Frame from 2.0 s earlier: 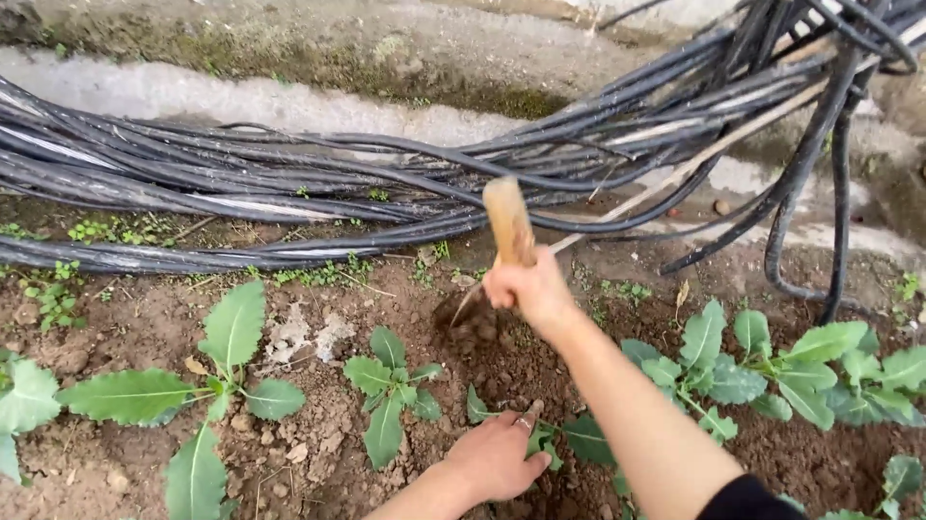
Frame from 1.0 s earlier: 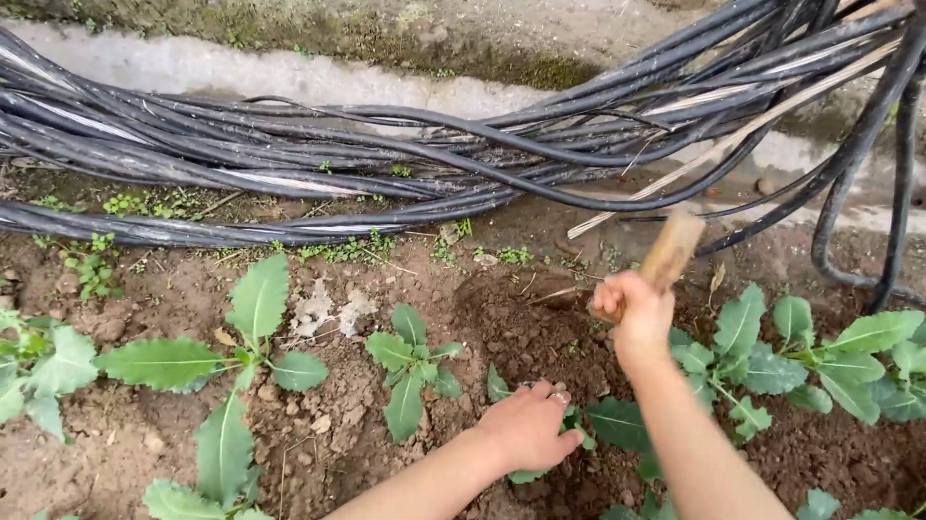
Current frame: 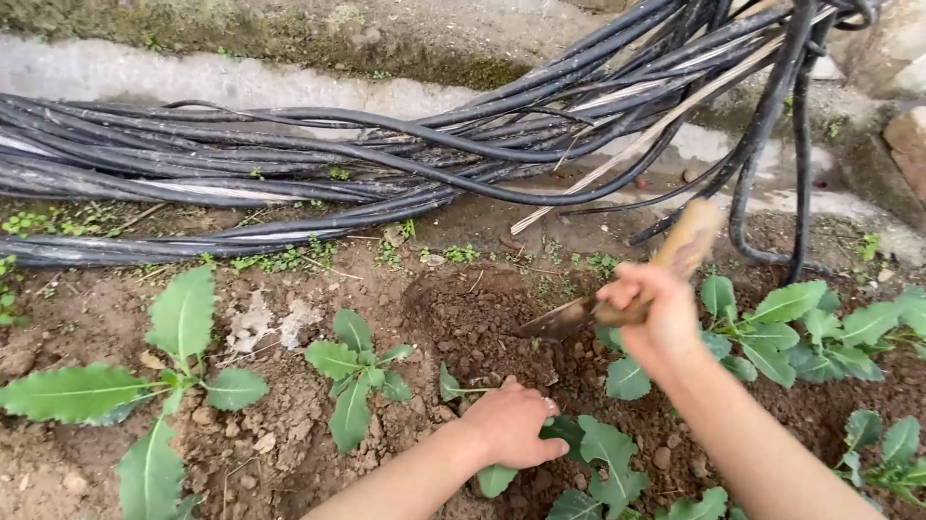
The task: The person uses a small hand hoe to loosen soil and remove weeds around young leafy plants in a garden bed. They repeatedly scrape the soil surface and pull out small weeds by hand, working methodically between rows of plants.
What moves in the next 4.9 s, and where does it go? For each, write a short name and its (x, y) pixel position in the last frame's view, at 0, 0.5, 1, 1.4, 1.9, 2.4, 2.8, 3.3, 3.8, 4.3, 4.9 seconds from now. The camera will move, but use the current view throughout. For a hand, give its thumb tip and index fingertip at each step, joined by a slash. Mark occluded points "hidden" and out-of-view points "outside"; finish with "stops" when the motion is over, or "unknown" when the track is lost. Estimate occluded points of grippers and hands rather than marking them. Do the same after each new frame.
small hand hoe with wooden handle: (629, 293) (681, 288) (734, 270) (698, 307) (611, 374) (507, 292) (416, 301) (414, 339) (413, 429) (440, 470) (538, 470)
left hand: (570, 448)/(553, 418) (577, 440)/(539, 445) (549, 481)/(527, 468) (463, 410)/(501, 400) (468, 382)/(457, 371) (586, 414)/(536, 365) (577, 415)/(524, 371) (560, 454)/(499, 396) outside/(556, 456) outside (434, 499)/(425, 463)
right hand: (615, 271)/(637, 292) (665, 280)/(691, 290) (725, 259)/(747, 274) (665, 325)/(692, 335) (576, 394)/(594, 405) (488, 365)/(502, 359) (422, 362)/(435, 353) (425, 388)/(427, 360) (436, 486)/(441, 465) outside/(479, 479) outside

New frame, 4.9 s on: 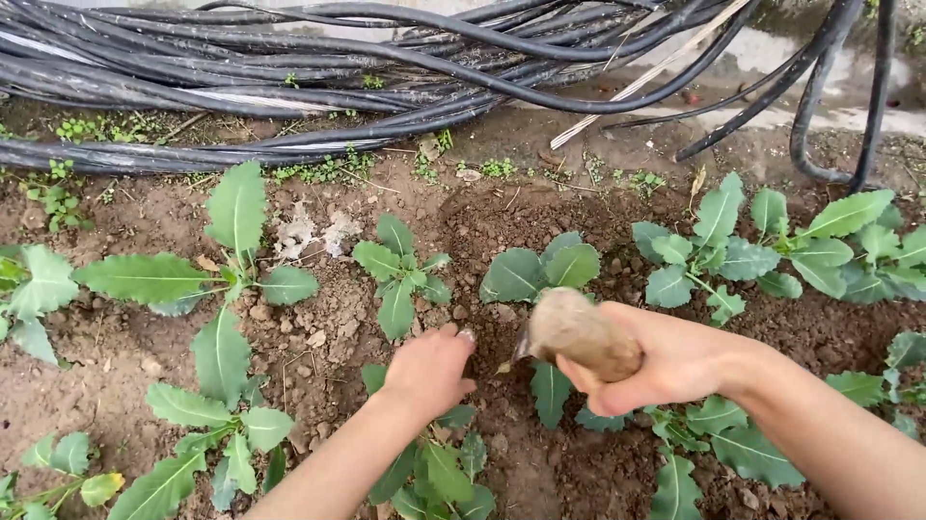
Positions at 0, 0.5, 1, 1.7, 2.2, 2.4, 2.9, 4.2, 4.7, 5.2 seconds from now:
small hand hoe with wooden handle: (579, 342) (724, 394) (627, 487) (611, 408) (590, 490) outside outside hidden hidden hidden
left hand: (472, 389)/(462, 359) (453, 198)/(434, 239) (529, 393)/(552, 387) (495, 325)/(508, 321) (502, 344)/(511, 346) (490, 379)/(527, 381) outside unknown
right hand: (597, 412)/(616, 394) (737, 496)/(755, 481) outside (610, 465)/(626, 455) outside outside outside unknown

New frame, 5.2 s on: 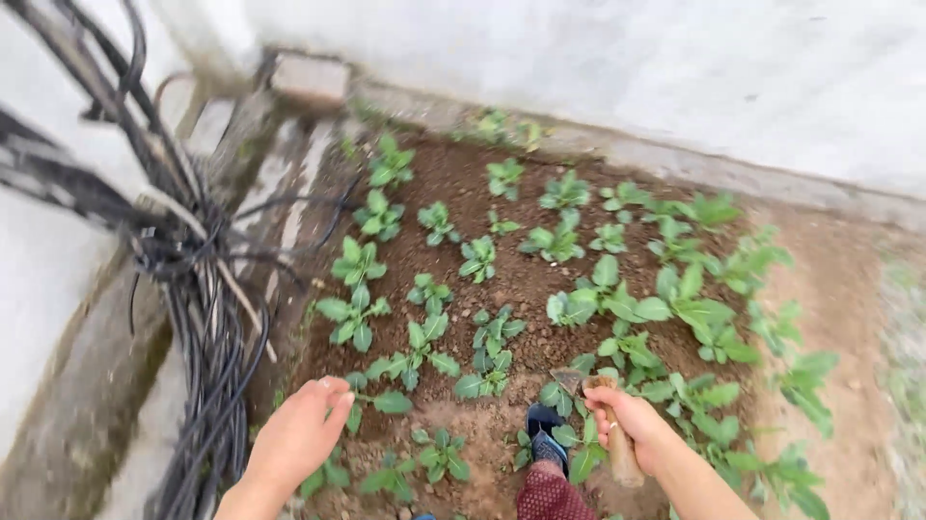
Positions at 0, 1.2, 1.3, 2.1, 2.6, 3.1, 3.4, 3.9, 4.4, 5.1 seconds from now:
small hand hoe with wooden handle: (608, 415) outside outside outside outside outside (582, 438) (553, 415) (529, 400) (520, 384)
left hand: (349, 394)/(349, 395) (494, 431)/(483, 416) (528, 445)/(513, 425) unknown
right hand: (586, 391)/(588, 404) outside outside outside outside outside (572, 438)/(585, 451) (543, 416)/(545, 402) (521, 410)/(520, 391) (523, 394)/(513, 370)

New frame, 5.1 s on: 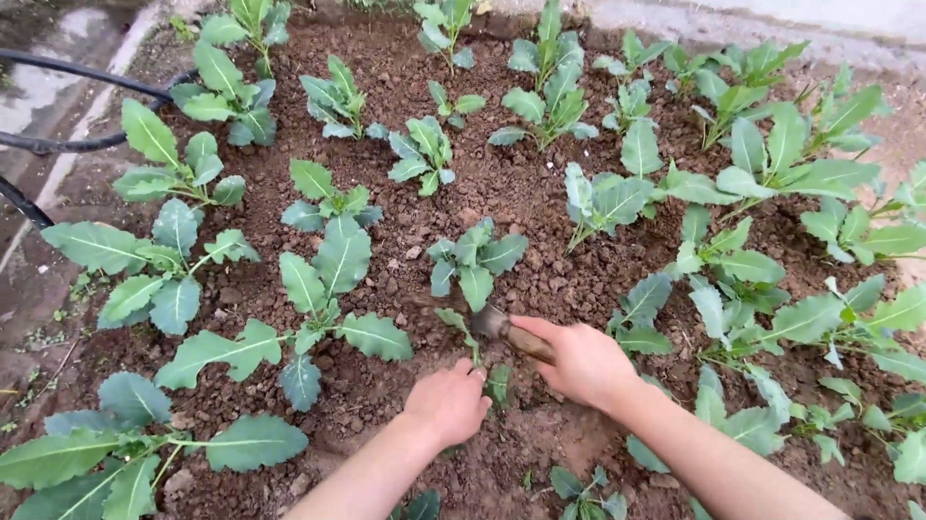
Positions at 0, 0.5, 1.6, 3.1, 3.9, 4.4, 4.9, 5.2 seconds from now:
small hand hoe with wooden handle: (532, 344) (589, 386) (604, 434) (473, 432) (443, 402) (445, 401) (473, 453) (446, 478)
left hand: (492, 402)/(482, 385) (476, 378)/(460, 351) (488, 396)/(462, 352) (407, 314)/(407, 321) (371, 415)/(382, 401) (328, 329)/(341, 295) (305, 445)/(333, 448) (263, 417)/(280, 366)
right hand: (543, 362)/(512, 319) (570, 416)/(565, 377) (584, 448)/(583, 404) (463, 459)/(463, 406) (435, 424)/(449, 378) (435, 419)/(435, 376) (460, 486)/(443, 446) (439, 518)/(432, 456)

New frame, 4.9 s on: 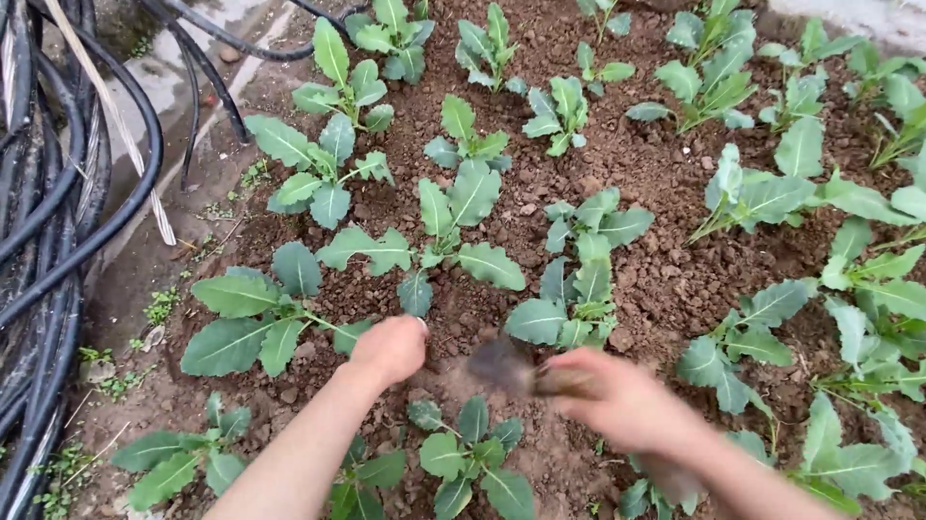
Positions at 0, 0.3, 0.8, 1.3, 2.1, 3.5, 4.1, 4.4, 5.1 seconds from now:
small hand hoe with wooden handle: (567, 384) (532, 403) (475, 368) (528, 375) (579, 413) (556, 413) (445, 401) (538, 350) (410, 349)
left hand: (406, 345)/(426, 356) (377, 312)/(395, 275) (389, 274)/(389, 259) (395, 280)/(401, 302) (524, 491)/(495, 470) (499, 503)/(469, 470) (499, 508)/(465, 486) (485, 448)/(454, 452) (264, 323)/(287, 302)
right hand: (551, 408)/(538, 372) (522, 432)/(521, 382) (470, 390)/(458, 350) (550, 410)/(519, 354) (602, 437)/(556, 395) (602, 434)/(530, 398) (487, 412)/(416, 387) (570, 387)/(532, 330) (443, 371)/(403, 332)

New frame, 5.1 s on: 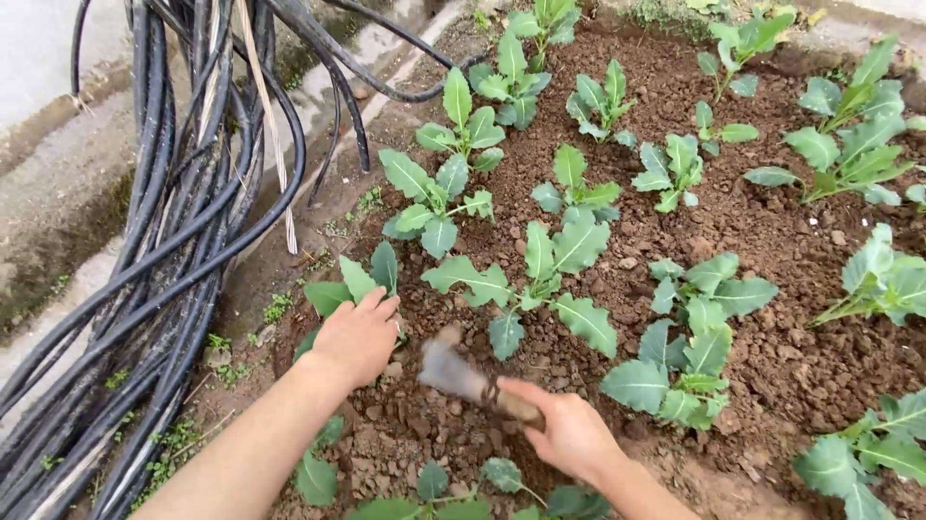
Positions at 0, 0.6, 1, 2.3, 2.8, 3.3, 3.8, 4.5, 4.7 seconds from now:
small hand hoe with wooden handle: (506, 400) (500, 341) (443, 438) outside outside outside outside outside outside
left hand: (372, 349)/(392, 331) (372, 358)/(393, 336) (370, 342)/(389, 324) outside outside outside outside outside outside
right hand: (538, 430)/(501, 382) (507, 376)/(498, 332) (458, 472)/(439, 417) outside outside/(645, 505) outside/(690, 497) outside/(701, 499) outside outside

